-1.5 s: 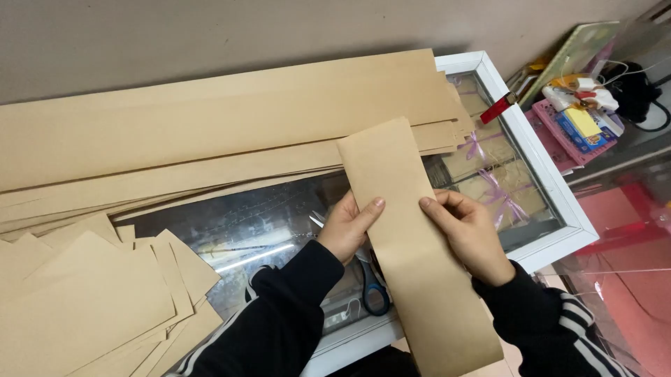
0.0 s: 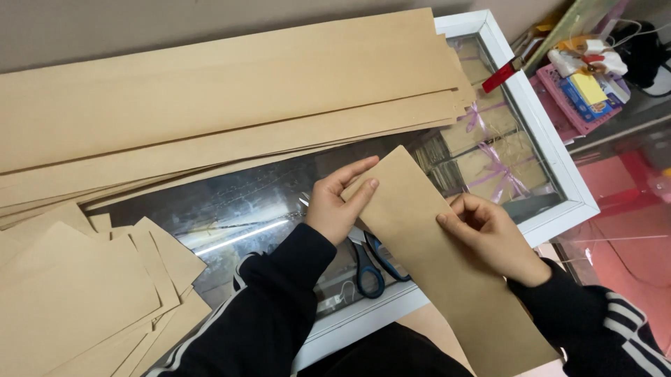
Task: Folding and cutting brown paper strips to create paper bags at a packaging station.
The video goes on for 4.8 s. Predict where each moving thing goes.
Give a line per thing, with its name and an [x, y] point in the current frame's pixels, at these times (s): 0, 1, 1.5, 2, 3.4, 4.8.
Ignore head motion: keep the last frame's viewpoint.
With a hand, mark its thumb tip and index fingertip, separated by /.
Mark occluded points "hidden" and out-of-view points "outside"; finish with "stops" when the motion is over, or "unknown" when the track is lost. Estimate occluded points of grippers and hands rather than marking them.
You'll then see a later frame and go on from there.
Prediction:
brown paper strip: [446, 267] [450, 268] [430, 222] [454, 210] [503, 243] hidden
left hand: [374, 181]/[375, 156] [372, 178]/[376, 155] [352, 168]/[345, 147] [340, 164]/[328, 142] [364, 181]/[363, 166] [605, 365]/[584, 368]
right hand: [438, 223]/[444, 230] [436, 221]/[453, 211] [500, 275]/[494, 262] [577, 256]/[581, 252] outside/[655, 293] outside

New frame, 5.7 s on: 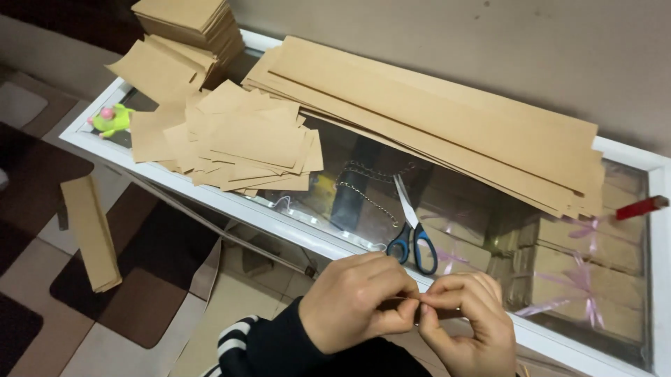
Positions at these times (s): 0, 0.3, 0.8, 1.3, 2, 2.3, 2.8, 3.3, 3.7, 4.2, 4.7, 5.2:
brown paper strip: [417, 301] [391, 273] [347, 240] [322, 202] [338, 156] [335, 143] [326, 128] [309, 98] [319, 99] [326, 98] [330, 103] [328, 104]
blue and black scissors: [412, 223] [412, 223] [412, 223] [412, 223] [412, 223] [411, 230] [434, 241] [401, 180] [393, 181] stops
left hand: [416, 295]/[407, 296] [364, 252]/[367, 261] [329, 224]/[325, 229] [219, 157]/[215, 171] [410, 184]/[419, 202] [410, 174]/[413, 173] [400, 156]/[399, 151] [389, 129]/[394, 126] [386, 129]/[393, 127] [389, 134]/[394, 135] [388, 139]/[391, 135] [386, 141]/[389, 137]
right hand: [421, 301]/[425, 306] [413, 274]/[419, 284] [349, 255]/[352, 231] [376, 195]/[373, 197] [417, 193]/[416, 190] [394, 237]/[409, 226] [424, 260]/[435, 243] [379, 186]/[405, 168] [378, 191]/[394, 168] [373, 198]/[398, 171] [377, 201]/[398, 178] [376, 200]/[397, 177]

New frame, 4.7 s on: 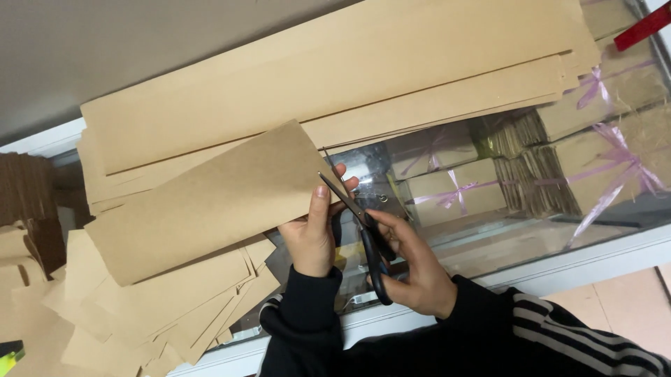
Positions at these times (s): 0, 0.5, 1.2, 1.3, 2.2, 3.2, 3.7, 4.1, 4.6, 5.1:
brown paper strip: [215, 203] [215, 206] [216, 208] [216, 208] [217, 213] [211, 216] [224, 206] stops
blue and black scissors: [364, 221] [364, 220] [366, 221] [366, 220] [365, 221] [365, 220] [374, 216] [375, 214] stops
left hand: [324, 187]/[320, 165] [323, 188]/[319, 168] [322, 188]/[324, 170] [322, 188]/[322, 169] [319, 188]/[313, 167] [317, 187]/[310, 166] [344, 196]/[349, 182] [346, 198]/[352, 183] [343, 196]/[353, 182] [341, 195]/[350, 181]
right hand: [371, 272]/[369, 213] [370, 274]/[368, 214] [371, 267]/[370, 213] [370, 267]/[371, 212] [372, 264]/[371, 212] [375, 257]/[370, 211] [376, 261]/[375, 209] [377, 261]/[378, 207] [371, 260]/[377, 207] [370, 258]/[376, 206]

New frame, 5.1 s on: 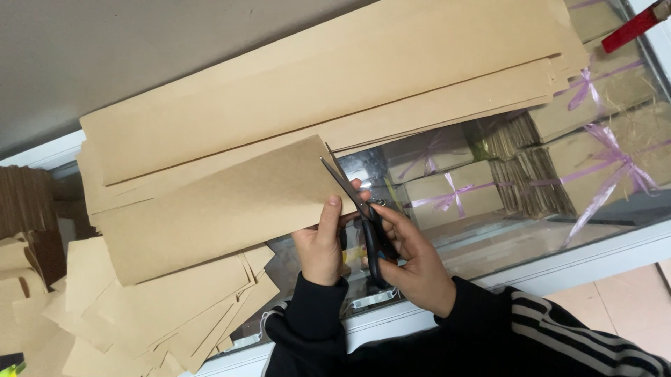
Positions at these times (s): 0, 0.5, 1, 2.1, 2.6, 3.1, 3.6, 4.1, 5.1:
brown paper strip: [222, 209] [221, 210] [222, 212] [245, 208] [251, 204] [251, 204] [252, 204] [248, 206] [370, 148]
blue and black scissors: [366, 212] [366, 212] [366, 211] [373, 205] [375, 201] [375, 200] [376, 199] [376, 198] [606, 225]
left hand: [335, 196]/[345, 182] [337, 196]/[348, 187] [337, 196]/[340, 181] [351, 205]/[339, 188] [354, 205]/[348, 192] [355, 205]/[350, 191] [356, 205]/[350, 190] [355, 205]/[348, 189] [516, 190]/[510, 186]
right hand: [367, 258]/[371, 207] [368, 255]/[371, 206] [371, 252]/[370, 206] [371, 250]/[375, 199] [375, 245]/[380, 198] [375, 245]/[381, 198] [376, 243]/[382, 197] [377, 241]/[382, 197] [587, 247]/[584, 228]

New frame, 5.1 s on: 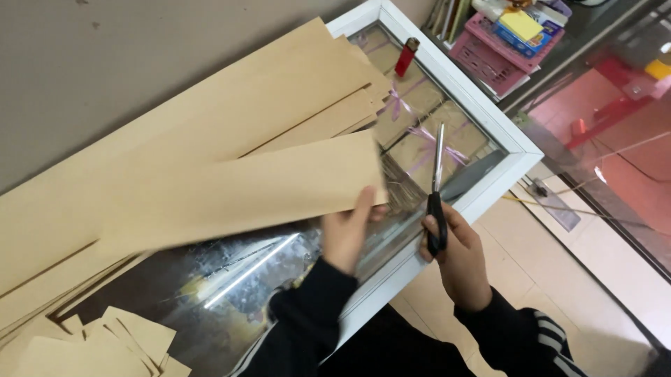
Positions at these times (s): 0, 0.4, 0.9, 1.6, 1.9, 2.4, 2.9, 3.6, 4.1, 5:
brown paper strip: [241, 195] [145, 285] [176, 273] [216, 252] [241, 255] [266, 248] [241, 285] [237, 326] [253, 321] [293, 297]
blue and black scissors: [435, 197] [448, 242] [376, 234] [351, 192] [327, 207] stops
left hand: [369, 191]/[367, 190] [287, 240]/[291, 248] [305, 247]/[311, 256] [310, 236]/[320, 233] [337, 240]/[350, 236] [297, 300]/[321, 290] [163, 347]/[194, 302] [208, 350]/[217, 336] [238, 335]/[198, 319] [240, 296]/[223, 268]
right hand: [429, 217]/[427, 204] [437, 229]/[431, 226] [390, 252]/[389, 220] [383, 204]/[371, 176] [313, 208]/[339, 228] [346, 198]/[331, 176] [370, 195]/[357, 195] [268, 263]/[254, 259] [267, 262]/[270, 243] [285, 232]/[291, 238]

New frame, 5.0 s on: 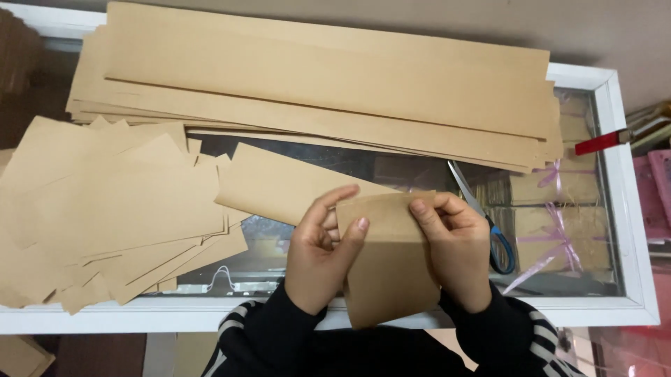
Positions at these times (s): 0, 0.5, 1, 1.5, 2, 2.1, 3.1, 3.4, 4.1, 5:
brown paper strip: [390, 258] [395, 247] [394, 244] [390, 241] [387, 250] [386, 251] [401, 251] [409, 229] [349, 245] [367, 275]
left hand: [363, 223]/[357, 191] [369, 214]/[371, 195] [365, 213]/[370, 197] [365, 212]/[370, 191] [360, 221]/[359, 189] [360, 221]/[359, 187] [389, 259]/[391, 203] [353, 233]/[348, 219] [339, 189]/[324, 186] [386, 240]/[381, 238]
right hand: [415, 202]/[414, 210] [415, 199]/[412, 208] [414, 202]/[411, 207] [414, 202]/[412, 210] [423, 207]/[420, 215] [423, 208]/[419, 216] [442, 208]/[444, 213] [493, 203]/[482, 207] [448, 221]/[452, 207] [415, 231]/[414, 232]

